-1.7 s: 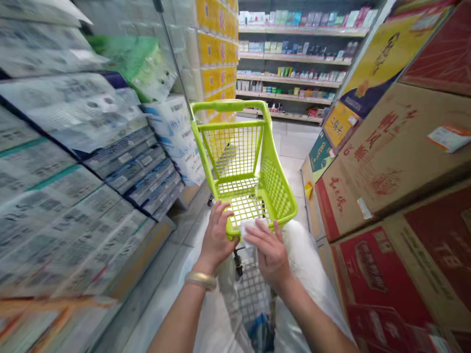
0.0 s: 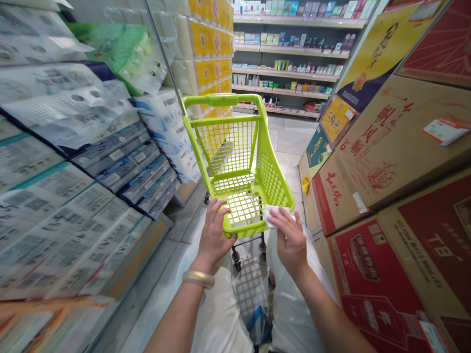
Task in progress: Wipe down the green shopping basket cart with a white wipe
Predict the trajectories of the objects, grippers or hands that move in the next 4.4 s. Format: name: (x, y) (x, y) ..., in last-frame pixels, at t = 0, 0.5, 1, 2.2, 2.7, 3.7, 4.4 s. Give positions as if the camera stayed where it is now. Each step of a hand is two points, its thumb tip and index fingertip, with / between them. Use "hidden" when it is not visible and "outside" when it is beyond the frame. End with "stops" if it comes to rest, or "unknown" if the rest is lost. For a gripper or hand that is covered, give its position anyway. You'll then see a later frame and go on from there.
white wipe: (272, 215) (256, 223) (247, 228) (272, 218) (257, 226) (246, 231) (279, 213)
right hand: (280, 227)/(267, 220) (267, 236)/(250, 231) (258, 241)/(241, 237) (281, 231)/(267, 223) (269, 238)/(253, 233) (259, 242)/(242, 238) (284, 227)/(271, 217)

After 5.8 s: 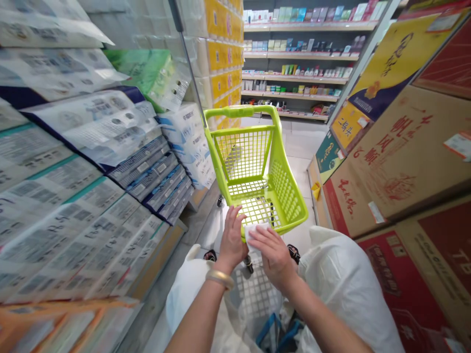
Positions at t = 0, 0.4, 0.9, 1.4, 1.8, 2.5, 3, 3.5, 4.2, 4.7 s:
green shopping basket cart: (252, 177) (254, 181) (254, 190) (249, 196) (249, 197) (250, 206) (242, 208) (238, 212) (240, 221) (241, 222)
white wipe: (253, 232) (287, 229) (284, 243) (275, 251) (295, 241) (291, 263) (281, 274) (283, 274) (281, 280) (278, 275)
left hand: (243, 235)/(248, 217) (248, 240)/(250, 223) (249, 250)/(251, 233) (244, 254)/(246, 237) (244, 258)/(245, 240) (235, 273)/(238, 250) (262, 284)/(261, 258) (275, 282)/(264, 277) (277, 313)/(259, 310) (276, 311)/(260, 307)
right hand: (263, 246)/(247, 242) (294, 243)/(279, 234) (292, 255)/(276, 248) (284, 261)/(269, 255) (302, 256)/(286, 247) (302, 275)/(285, 270) (295, 286)/(278, 284) (296, 283)/(278, 281) (296, 292)/(278, 294) (291, 289)/(273, 291)

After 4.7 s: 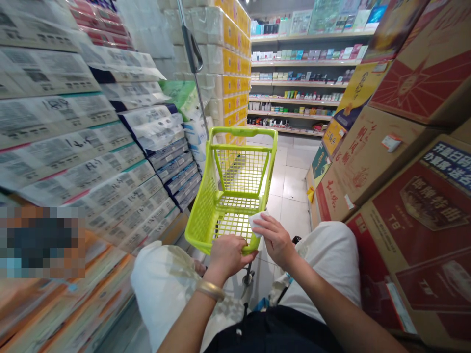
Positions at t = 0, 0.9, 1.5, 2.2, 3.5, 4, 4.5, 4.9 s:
green shopping basket cart: (235, 192) (238, 194) (243, 194) (246, 194) stops
white wipe: (256, 223) (258, 222) (260, 218) (252, 245) (261, 221) (256, 229) (251, 238) (255, 230)
left hand: (255, 252)/(244, 253) (255, 259)/(242, 257) (253, 258)/(242, 258) (240, 241)/(243, 244) (234, 243)/(236, 252) (232, 243)/(234, 251) stops
right hand: (265, 233)/(252, 231) (269, 227)/(255, 223) (271, 224)/(258, 223) (264, 250)/(250, 254) (269, 227)/(257, 230) (265, 233)/(252, 237) (261, 239)/(248, 245) (263, 235)/(251, 239)

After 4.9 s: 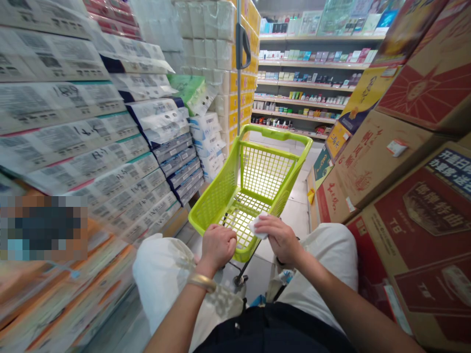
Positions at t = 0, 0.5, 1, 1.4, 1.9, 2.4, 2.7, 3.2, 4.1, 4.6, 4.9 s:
white wipe: (258, 227) (251, 241) (248, 244) (253, 235) (249, 240) (249, 239) (261, 218) (258, 224) (256, 225) (252, 234) (260, 218)
right hand: (266, 231)/(254, 235) (262, 244)/(250, 248) (260, 249)/(247, 254) (263, 240)/(250, 242) (261, 244)/(248, 248) (260, 246)/(247, 250) (270, 224)/(257, 226) (265, 231)/(253, 233) (263, 233)/(249, 230) (261, 239)/(247, 238) (267, 224)/(253, 216)

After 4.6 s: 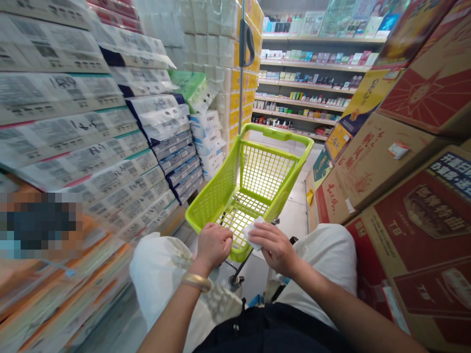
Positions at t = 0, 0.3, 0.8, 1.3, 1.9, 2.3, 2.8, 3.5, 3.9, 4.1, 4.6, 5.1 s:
white wipe: (253, 233) (261, 218) (261, 218) (260, 223) (250, 237) (259, 224) (255, 220) (265, 212) (254, 224) (272, 208) (265, 212) (256, 220)
left hand: (228, 237)/(228, 247) (229, 237)/(229, 247) (229, 237)/(228, 246) (228, 237)/(228, 246) (228, 239)/(227, 249) (222, 239)/(220, 249) (238, 228)/(235, 224) (245, 236)/(241, 233) (242, 236)/(239, 236) stops
right hand: (262, 239)/(248, 237) (268, 223)/(254, 216) (268, 225)/(254, 220) (265, 229)/(251, 227) (258, 243)/(243, 243) (265, 229)/(251, 225) (262, 221)/(249, 219) (272, 216)/(257, 213) (261, 227)/(246, 224) (277, 214)/(262, 208) (271, 218)/(256, 213) (263, 223)/(249, 220)

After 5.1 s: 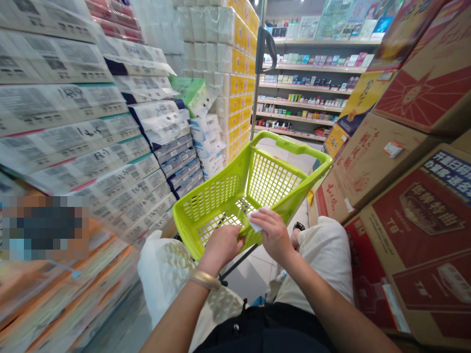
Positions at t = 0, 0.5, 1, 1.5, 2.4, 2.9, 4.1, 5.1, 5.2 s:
white wipe: (255, 221) (253, 224) (249, 228) (252, 224) (253, 222) (258, 216) (271, 209) (278, 206) (256, 217)
left hand: (241, 237)/(240, 236) (241, 237)/(240, 236) (241, 237)/(240, 234) (240, 236)/(239, 236) (241, 237)/(237, 237) (240, 235)/(236, 237) (239, 236)/(235, 238) (236, 235)/(229, 237) (236, 235)/(229, 237)
right hand: (263, 224)/(248, 220) (261, 226)/(246, 223) (257, 229)/(241, 227) (260, 228)/(245, 226) (262, 226)/(247, 222) (266, 222)/(251, 218) (277, 216)/(263, 208) (283, 214)/(268, 206) (271, 219)/(255, 214)

